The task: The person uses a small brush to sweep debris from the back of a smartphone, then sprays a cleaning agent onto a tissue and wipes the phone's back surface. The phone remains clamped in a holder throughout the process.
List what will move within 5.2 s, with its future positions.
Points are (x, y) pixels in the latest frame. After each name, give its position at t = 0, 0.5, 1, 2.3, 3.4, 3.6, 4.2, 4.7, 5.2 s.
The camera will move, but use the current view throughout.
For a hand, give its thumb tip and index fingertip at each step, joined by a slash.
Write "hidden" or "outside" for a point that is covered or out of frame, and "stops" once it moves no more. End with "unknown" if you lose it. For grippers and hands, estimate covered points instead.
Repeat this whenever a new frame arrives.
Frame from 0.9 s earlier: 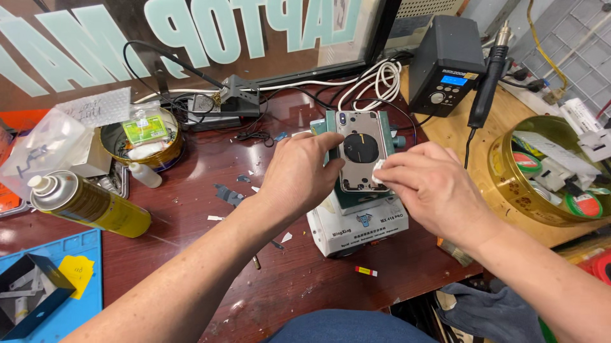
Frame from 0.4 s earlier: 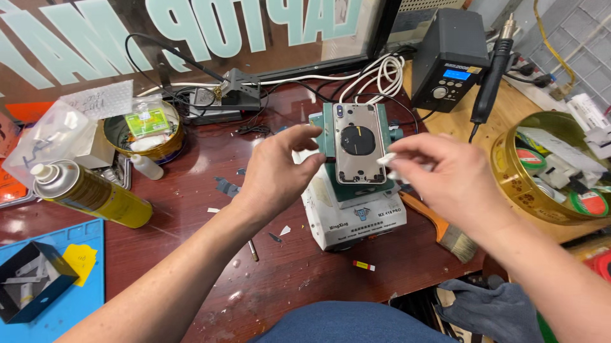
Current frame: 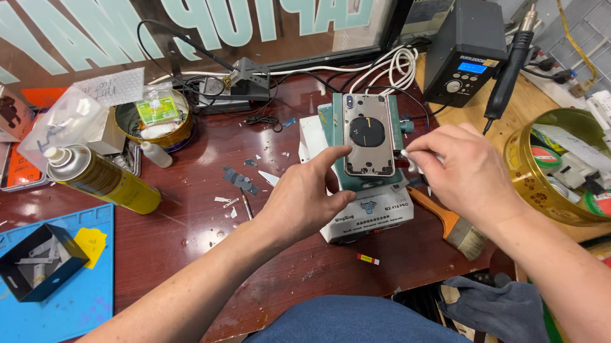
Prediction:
white tissue: (410, 160) (359, 163) (403, 139) (400, 135) (380, 116) (382, 111) (436, 103) (429, 100) (414, 88)
left hand: (351, 197)/(347, 150) (356, 172)/(341, 132) (358, 178)/(336, 121) (365, 190)/(334, 108) (359, 190)/(331, 108) (360, 191)/(332, 109) (383, 128)/(365, 88) (412, 128)/(377, 96) (354, 105)/(341, 106)
right hand: (403, 156)/(402, 152) (375, 165)/(373, 159) (403, 136)/(405, 133) (401, 129)/(402, 125) (384, 113)/(381, 110) (394, 110)/(390, 108) (439, 99)/(438, 95) (431, 95)/(428, 91) (415, 81)/(413, 76)

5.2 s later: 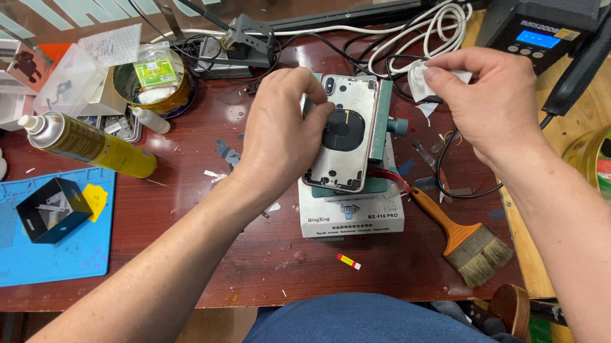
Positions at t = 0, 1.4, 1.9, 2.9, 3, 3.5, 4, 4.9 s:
white tissue: (425, 82) (310, 109) (368, 66) (305, 123) (304, 116) (302, 142) (299, 192) (292, 158)
left hand: (332, 102)/(317, 99) (308, 128)/(299, 115) (303, 137)/(314, 118) (303, 207)/(292, 102) (305, 206)/(294, 102) (308, 207)/(295, 102) (306, 208)/(296, 103) (270, 163)/(269, 116)
right hand: (426, 73)/(426, 64) (320, 109)/(318, 104) (373, 59)/(379, 55) (314, 107)/(315, 98) (312, 103)/(316, 95) (309, 131)/(308, 124) (310, 190)/(308, 184) (304, 154)/(311, 137)

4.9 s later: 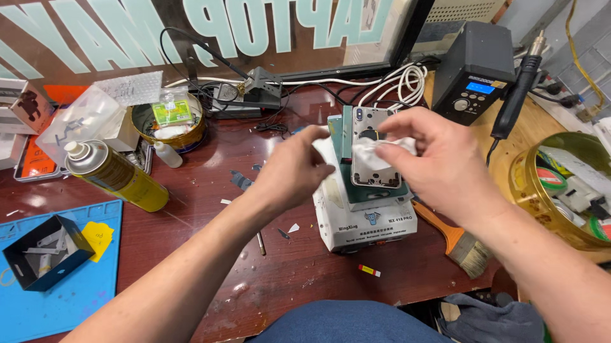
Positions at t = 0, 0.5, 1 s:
white tissue: (378, 154) (244, 230) (174, 281)
left hand: (334, 171)/(325, 137) (241, 219)/(246, 220) (47, 259)/(74, 267)
right hand: (384, 152)/(384, 141) (258, 225)/(258, 223) (55, 240)/(75, 265)

